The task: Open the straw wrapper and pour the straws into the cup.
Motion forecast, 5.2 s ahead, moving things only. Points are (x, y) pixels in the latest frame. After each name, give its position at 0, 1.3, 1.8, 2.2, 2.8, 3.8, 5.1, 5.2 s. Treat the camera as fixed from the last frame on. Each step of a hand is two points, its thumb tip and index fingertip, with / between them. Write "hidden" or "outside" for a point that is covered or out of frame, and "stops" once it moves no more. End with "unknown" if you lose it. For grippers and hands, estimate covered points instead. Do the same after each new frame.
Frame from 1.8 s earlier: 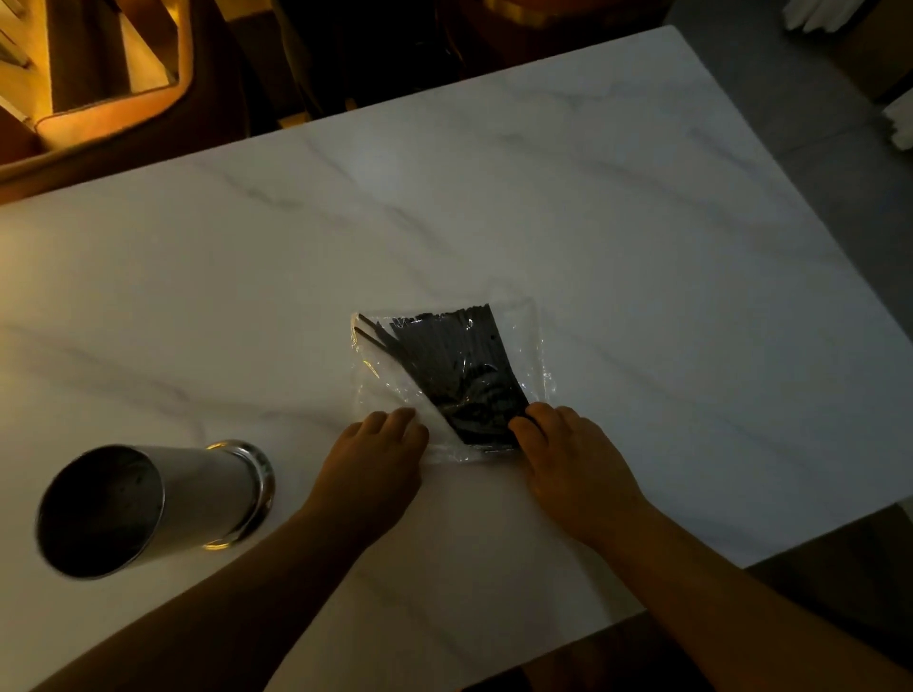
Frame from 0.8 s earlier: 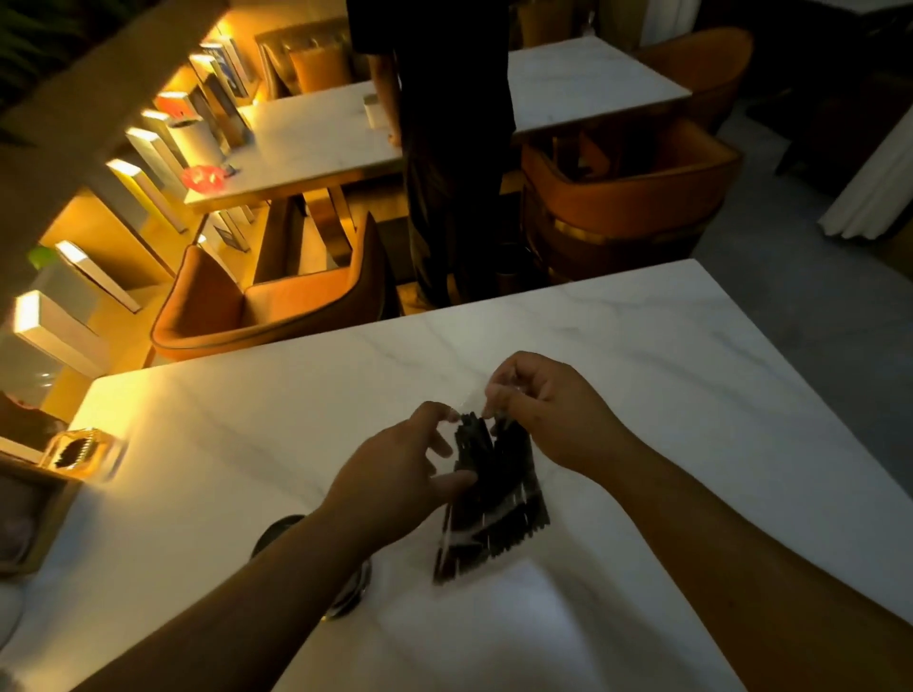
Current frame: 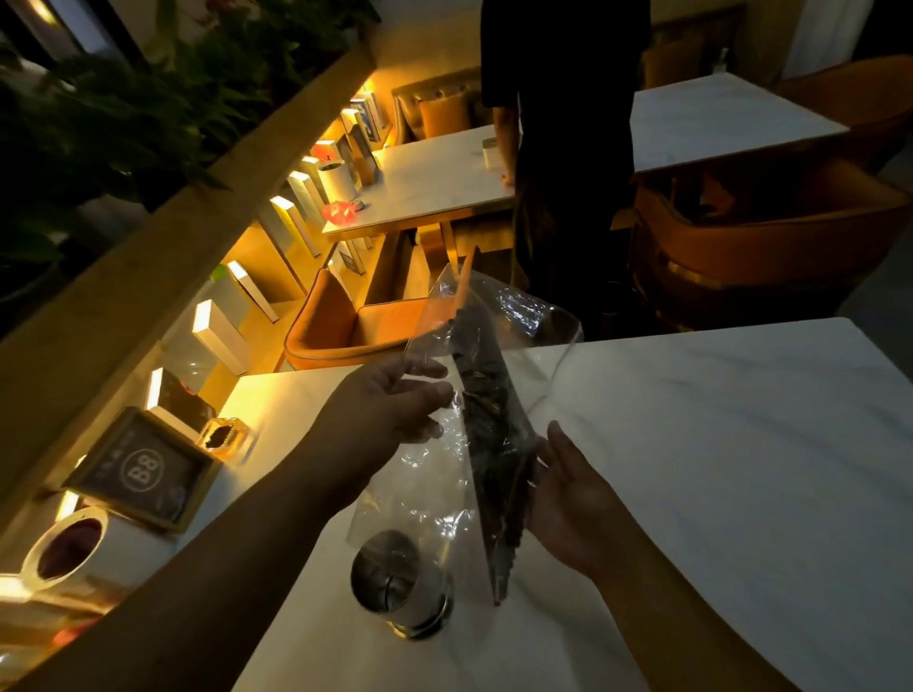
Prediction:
clear plastic straw wrapper: (464, 421) (405, 361) (388, 350) (338, 352) (387, 350) (418, 354) (437, 497) (443, 503)
large bundle of black straws: (495, 442) (464, 427) (427, 436) (373, 472) (410, 468) (447, 486) (458, 602) (467, 608)
left hand: (441, 388)/(437, 369) (274, 336)/(282, 333) (214, 348)/(241, 353) (128, 340)/(187, 347) (178, 365)/(181, 355) (252, 387)/(255, 357) (309, 534)/(314, 545) (318, 546)/(327, 558)
right hand: (539, 429)/(503, 433) (519, 378)/(513, 353) (556, 307)/(528, 312) (555, 267)/(524, 275) (569, 296)/(526, 312) (644, 312)/(597, 321) (579, 435)/(553, 447) (573, 445)/(550, 457)

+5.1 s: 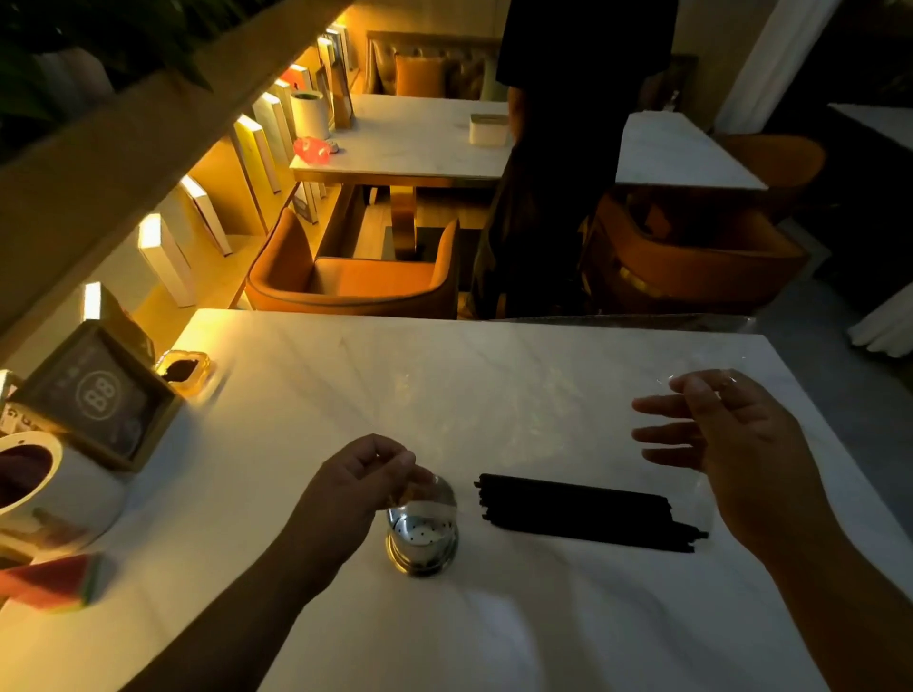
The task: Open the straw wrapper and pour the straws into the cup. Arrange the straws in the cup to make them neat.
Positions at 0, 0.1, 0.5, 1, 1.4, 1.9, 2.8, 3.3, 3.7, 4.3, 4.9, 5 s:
clear plastic straw wrapper: (556, 425) (552, 433) (542, 436) (483, 400) (427, 376) (422, 356) (441, 357) (495, 375) (514, 366) (515, 319) (575, 288) (605, 291)
large bundle of black straws: (582, 512) (583, 519) (577, 514) (469, 489) (408, 493) (394, 504) (413, 501) (431, 501) (437, 486) (431, 508) stops
left hand: (406, 457)/(414, 466) (405, 470)/(416, 481) (406, 496)/(421, 506) (381, 502)/(395, 509) (373, 501)/(388, 504) (361, 493)/(382, 500) (335, 481)/(372, 489) (438, 498)/(443, 485) (458, 497)/(464, 482) (419, 496)/(421, 486) (458, 434)/(437, 422) (468, 415)/(435, 399)
right hand: (698, 380)/(667, 389) (687, 388)/(660, 398) (636, 376)/(616, 387) (504, 313)/(492, 321) (422, 281)/(420, 293) (419, 235)/(421, 253) (440, 220)/(441, 244) (532, 281)/(521, 300) (548, 278)/(540, 298) (562, 209)/(550, 228) (622, 159)/(607, 180) (661, 148)/(642, 169)

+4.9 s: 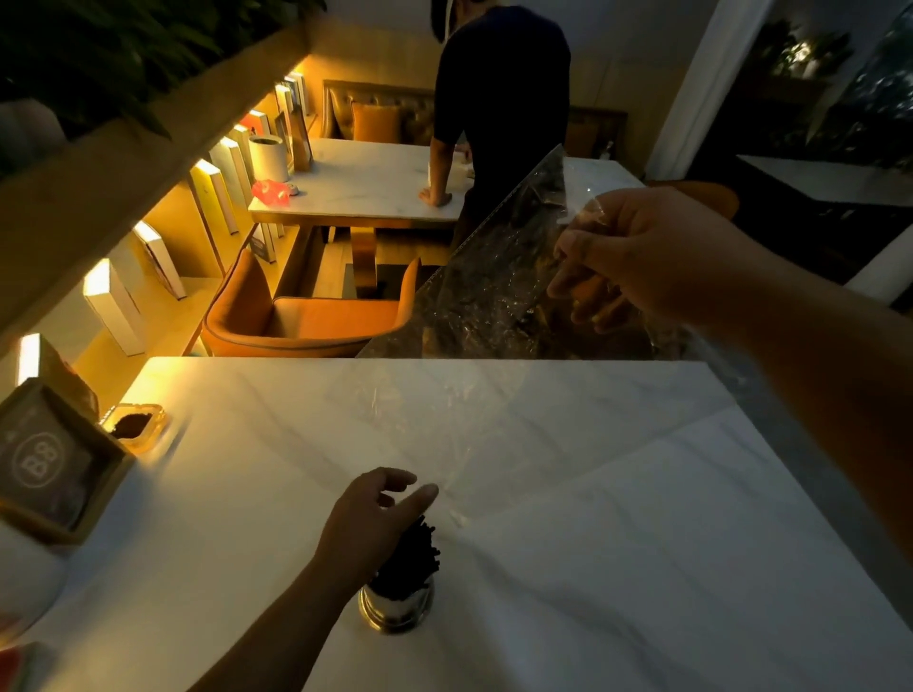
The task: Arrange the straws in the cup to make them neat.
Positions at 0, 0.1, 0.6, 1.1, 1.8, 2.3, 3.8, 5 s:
clear plastic straw wrapper: (542, 350) (563, 353) (672, 364) (691, 400) (625, 496) (584, 513) (575, 536) (575, 536)
left hand: (436, 483)/(413, 471) (444, 463)/(411, 448) (524, 415)/(467, 410) (549, 408)/(518, 428) (617, 452)/(596, 435) (549, 508)/(530, 490) (428, 562)/(373, 482) (390, 553)/(379, 529)
right hand: (572, 237)/(561, 254) (603, 229)/(589, 245) (792, 279)/(767, 278) (831, 417)/(831, 409) (738, 511)/(695, 510) (658, 529)/(655, 520) (458, 592)/(457, 509) (395, 547)/(402, 530)

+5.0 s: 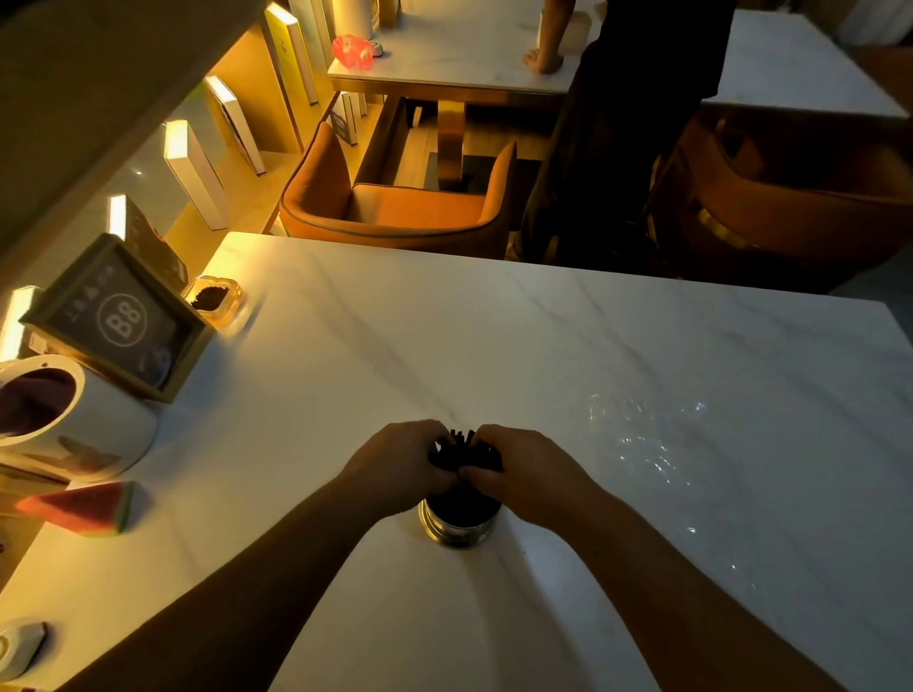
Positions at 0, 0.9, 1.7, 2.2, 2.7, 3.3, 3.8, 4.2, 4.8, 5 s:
large bundle of black straws: (462, 474) (476, 478) stops
single black straw: hidden hidden hidden hidden hidden (415, 568) (415, 568) (372, 536) (377, 521) (411, 453)
small bunch of black straws: hidden hidden (494, 392) (530, 434) hidden hidden hidden hidden hidden hidden
small bunch of black straws: hidden hidden hidden hidden hidden (422, 387) (489, 402) (510, 436) hidden hidden
left hand: (459, 471)/(448, 443) (461, 455)/(457, 447) (405, 390)/(407, 385) (468, 451)/(452, 415) (461, 426)/(454, 423) (371, 341)/(370, 336) (411, 416)/(420, 414) (395, 484)/(373, 479) (384, 490)/(375, 501) (397, 425)/(391, 410)
right hand: (465, 466)/(474, 449) (494, 464)/(495, 441) (499, 401)/(481, 402) (492, 440)/(496, 451) (494, 438)/(497, 436) (506, 404)/(500, 448) (501, 373)/(486, 384) (480, 435)/(488, 436) (481, 528)/(473, 516) (484, 523)/(479, 517)

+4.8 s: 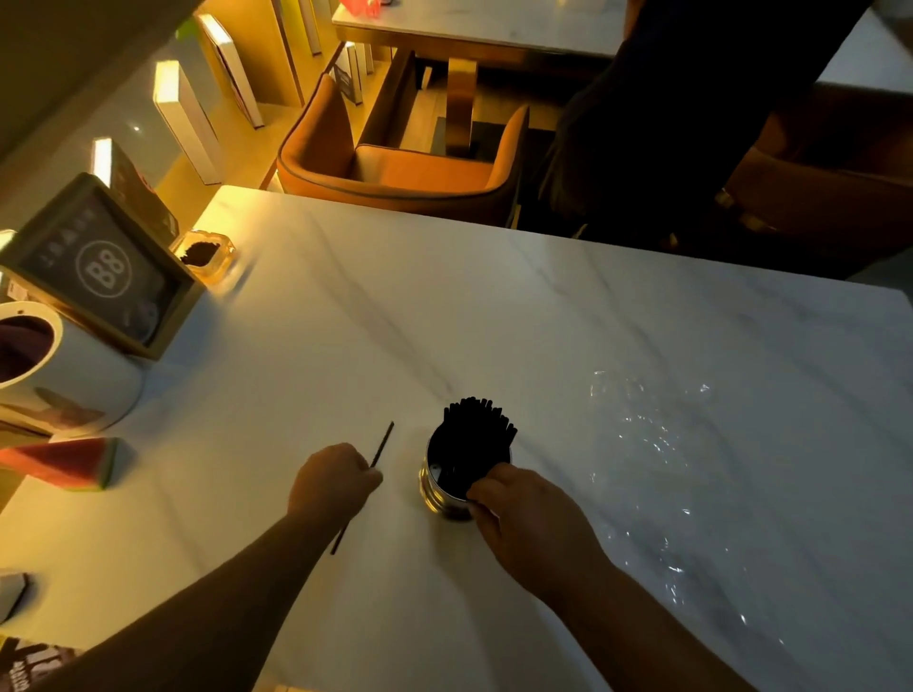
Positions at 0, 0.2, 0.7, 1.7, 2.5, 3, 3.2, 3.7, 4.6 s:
large bundle of black straws: (472, 442) (472, 442) (492, 444) (477, 451) (472, 449) (472, 449) (472, 449) (473, 448) (473, 458)
single black straw: (362, 488) (393, 410) hidden hidden hidden hidden hidden hidden hidden
small bunch of black straws: hidden hidden hidden hidden (491, 300) (547, 380) (504, 420) hidden hidden
left hand: (375, 460)/(365, 470) (388, 392)/(383, 376) (479, 428)/(465, 407) (472, 389)/(471, 380) (373, 283)/(380, 276) (442, 411)/(418, 397) (460, 432)/(438, 395) (444, 404)/(445, 401) (430, 400)/(418, 388)
right hand: (471, 501)/(464, 488) (475, 496)/(470, 490) (491, 484)/(490, 474) (497, 427)/(500, 405) (492, 370)/(483, 356) (531, 365)/(529, 384) (485, 417)/(488, 421) (493, 422)/(491, 424) (538, 338)/(524, 368)

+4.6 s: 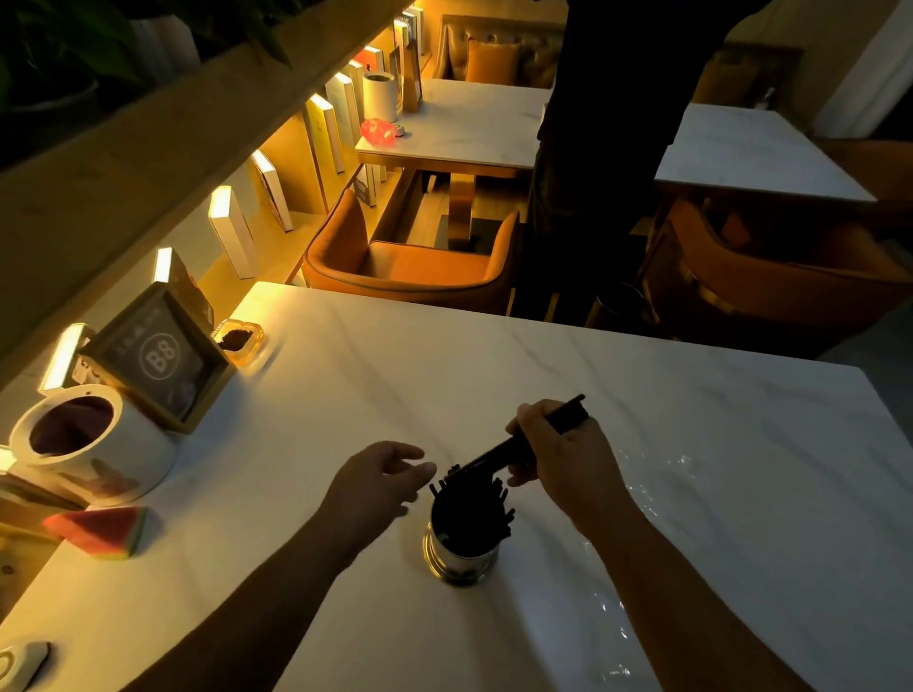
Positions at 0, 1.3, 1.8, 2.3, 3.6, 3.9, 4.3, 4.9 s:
large bundle of black straws: (469, 514) (469, 514) (469, 514) (469, 514) (469, 514) (472, 511) (482, 501) (476, 511)
small bunch of black straws: hidden (446, 439) (471, 389) (521, 455) hidden hidden hidden hidden
small bunch of black straws: hidden hidden hidden hidden (509, 437) (504, 485) hidden hidden
left hand: (433, 465)/(423, 455) (413, 394)/(412, 386) (383, 406)/(390, 403) (443, 492)/(426, 466) (435, 460)/(435, 456) (479, 559)/(465, 519) (499, 537)/(488, 508) (468, 467)/(465, 459)
right hand: (520, 413)/(509, 437) (494, 471)/(490, 475) (466, 433)/(461, 420) (497, 438)/(500, 465) (523, 402)/(505, 423) (484, 472)/(482, 479) (505, 513)/(505, 508) (519, 489)/(517, 495)

